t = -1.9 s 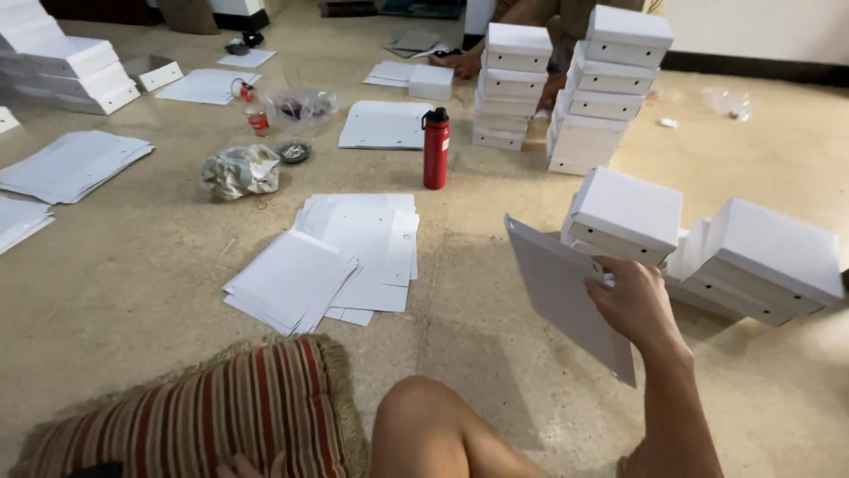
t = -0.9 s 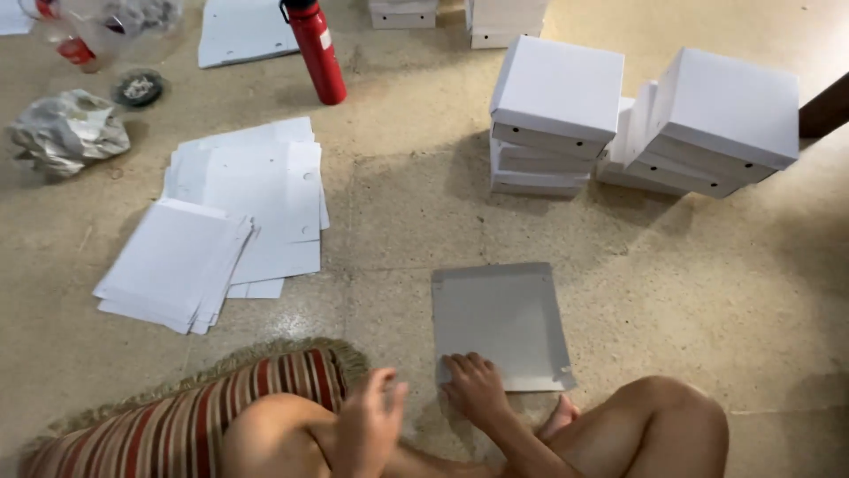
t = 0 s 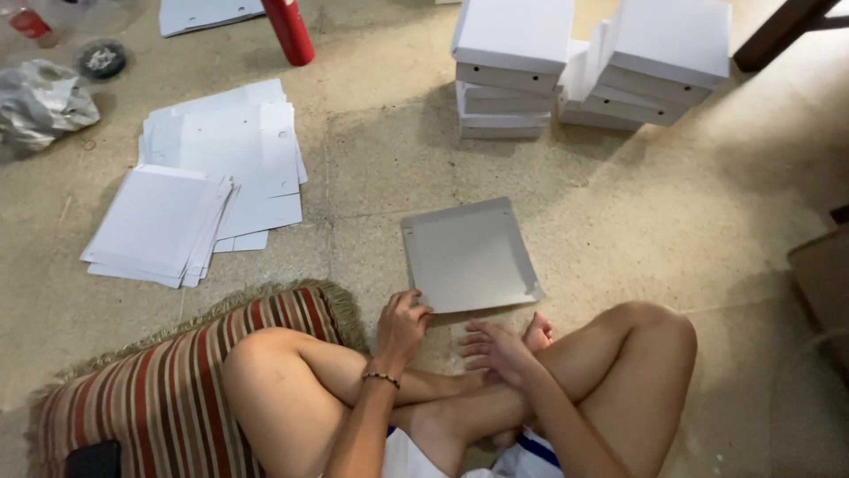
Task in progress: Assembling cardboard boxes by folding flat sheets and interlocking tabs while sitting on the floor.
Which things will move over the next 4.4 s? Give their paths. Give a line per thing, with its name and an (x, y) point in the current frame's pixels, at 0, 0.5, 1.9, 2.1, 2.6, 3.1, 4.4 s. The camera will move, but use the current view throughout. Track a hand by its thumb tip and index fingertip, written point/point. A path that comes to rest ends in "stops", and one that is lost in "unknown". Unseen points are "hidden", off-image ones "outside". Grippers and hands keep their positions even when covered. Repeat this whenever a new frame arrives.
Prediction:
small cardboard box lid: (471, 258) (459, 249) (428, 236) (431, 234) (432, 241) (435, 242) (453, 256)
left hand: (431, 314)/(430, 313) (448, 307)/(453, 309) (464, 289)/(464, 283) (463, 289)/(465, 282) (469, 294)/(469, 285) (475, 295)/(473, 285) (492, 302)/(489, 294)
right hand: (477, 319)/(470, 329) (453, 321)/(461, 309) (471, 304)/(467, 298) (469, 305)/(464, 297) (477, 298)/(467, 294) (472, 300)/(468, 295) (505, 297)/(502, 292)

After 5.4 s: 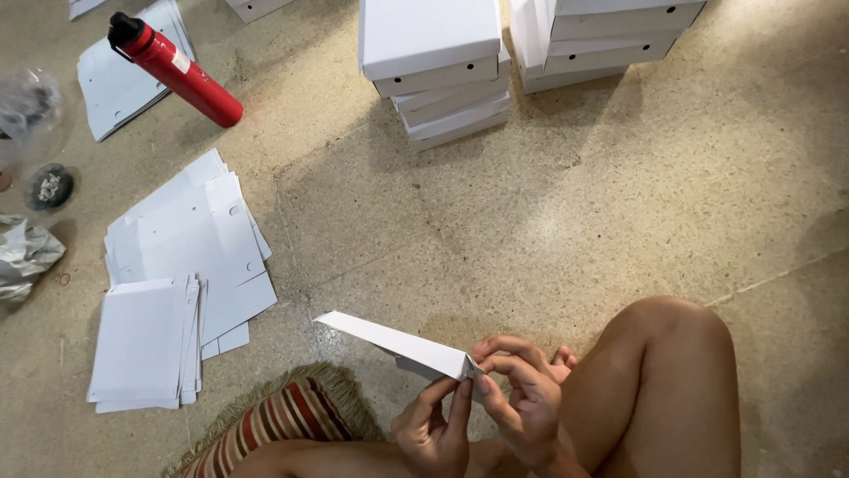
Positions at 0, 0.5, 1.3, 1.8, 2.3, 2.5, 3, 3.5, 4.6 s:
small cardboard box lid: (405, 351) (401, 359) (399, 378) (399, 377) (403, 375) (406, 368) (405, 361) (384, 357) (431, 316)
left hand: (467, 390)/(461, 381) (466, 399)/(458, 391) (462, 400)/(456, 399) (463, 399)/(463, 388) (466, 398)/(463, 394) (464, 398)/(458, 388) (461, 390)/(455, 375) (463, 379)/(462, 366) (440, 430)/(432, 390)
right hand: (479, 382)/(476, 373) (475, 385)/(473, 380) (470, 395)/(469, 388) (477, 387)/(468, 380) (474, 385)/(470, 383) (473, 387)/(469, 385) (466, 377)/(466, 366) (462, 381)/(450, 347) (489, 320)/(509, 281)

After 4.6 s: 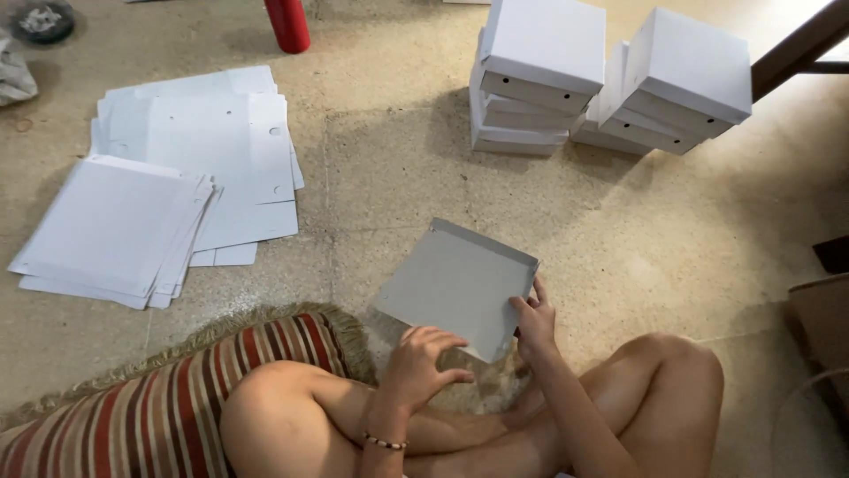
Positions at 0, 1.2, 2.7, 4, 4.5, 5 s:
small cardboard box lid: (455, 288) (455, 281) (439, 272) (481, 321) (432, 292) (425, 291)
left hand: (474, 379)/(467, 344) (473, 345)/(468, 339) (474, 351)/(470, 338) (440, 376)/(454, 368) (484, 344)/(465, 309) (495, 342)/(483, 329)
right hand: (515, 302)/(533, 276) (497, 341)/(489, 344) (475, 347)/(476, 343) (562, 300)/(562, 294) (512, 307)/(530, 294) (497, 330)/(495, 329)

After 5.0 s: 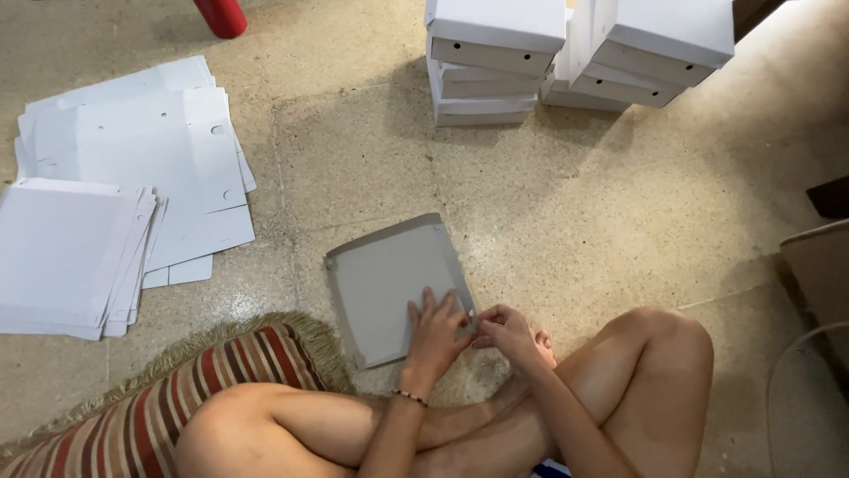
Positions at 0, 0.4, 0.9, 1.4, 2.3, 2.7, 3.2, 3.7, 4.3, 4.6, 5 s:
small cardboard box lid: (398, 289) (398, 291) (404, 288) (393, 283) (395, 282) (408, 276) (401, 279) (405, 274) (421, 267) (416, 266) (423, 269)
left hand: (474, 337)/(461, 324) (477, 339)/(466, 337) (464, 327)/(462, 316) (461, 333)/(457, 312) (462, 332)/(458, 321) (476, 342)/(472, 329) (476, 347)/(475, 337) (472, 344)/(469, 332) (474, 343)/(476, 329) (473, 342)/(469, 327) (469, 337)/(463, 325)
right hand: (478, 322)/(476, 320) (476, 315)/(471, 327) (474, 313)/(468, 324) (465, 320)/(463, 324) (467, 325)/(464, 324) (480, 340)/(479, 337) (481, 345)/(478, 338) (482, 343)/(479, 338) (481, 358)/(477, 336) (476, 360)/(475, 339) (476, 373)/(470, 353)

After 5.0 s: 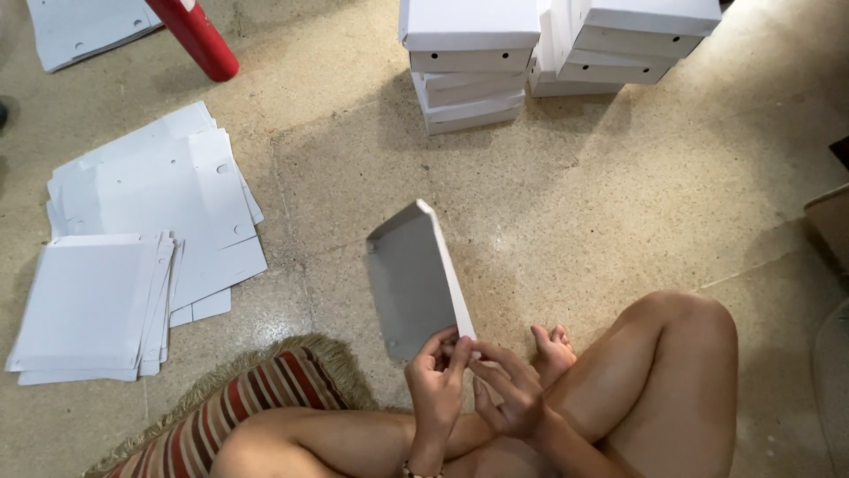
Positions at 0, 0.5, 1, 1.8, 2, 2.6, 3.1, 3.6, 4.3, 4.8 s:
small cardboard box lid: (417, 281) (449, 313) (464, 357) (462, 352) (462, 352) (456, 347) (450, 344) (442, 335) (460, 301) hidden
left hand: (469, 344)/(463, 332) (517, 381)/(514, 379) (453, 297)/(455, 298) (478, 313)/(482, 307) (478, 314)/(483, 310) (481, 315)/(482, 303) (479, 314)/(482, 305) (481, 318)/(483, 304) (494, 334)/(490, 293) (288, 349)/(286, 323)
right hand: (479, 380)/(471, 361) (469, 290)/(476, 270) (478, 316)/(480, 301) (493, 309)/(494, 301) (493, 309)/(495, 302) (489, 310)/(494, 301) (489, 309)/(489, 300) (487, 320)/(486, 302) (513, 319)/(528, 287) unknown

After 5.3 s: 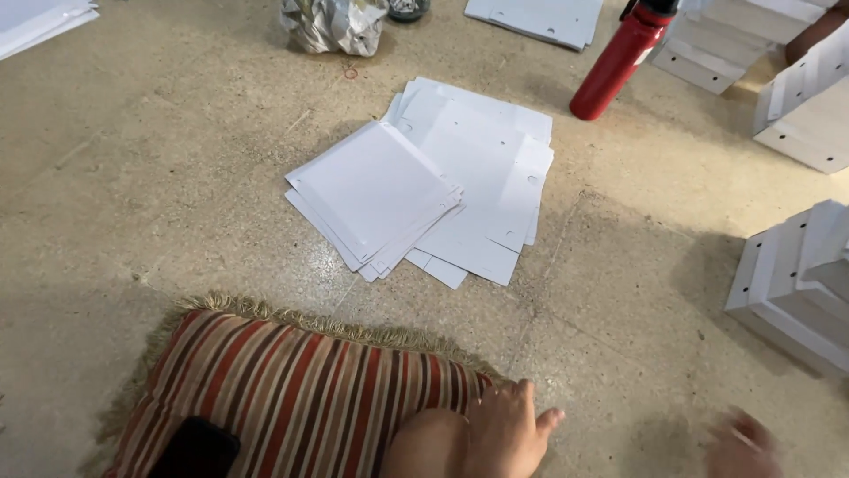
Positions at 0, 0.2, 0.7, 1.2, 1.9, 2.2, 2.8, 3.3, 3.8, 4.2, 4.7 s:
large die-cut cardboard box sheet: (467, 186) (467, 186) (468, 191) (524, 146) (615, 370) (622, 394) (623, 394) (618, 393) (618, 402) (616, 402) (615, 413)
left hand: (557, 409)/(528, 396) (544, 392)/(519, 377) (535, 393)/(514, 368) (541, 381)/(516, 361) (554, 419)/(548, 380) outside/(598, 459) outside outside outside outside outside
right hand: (692, 397)/(698, 387) (550, 290)/(573, 286) (497, 251)/(517, 257) (623, 109)/(638, 101) outside outside outside outside outside outside outside

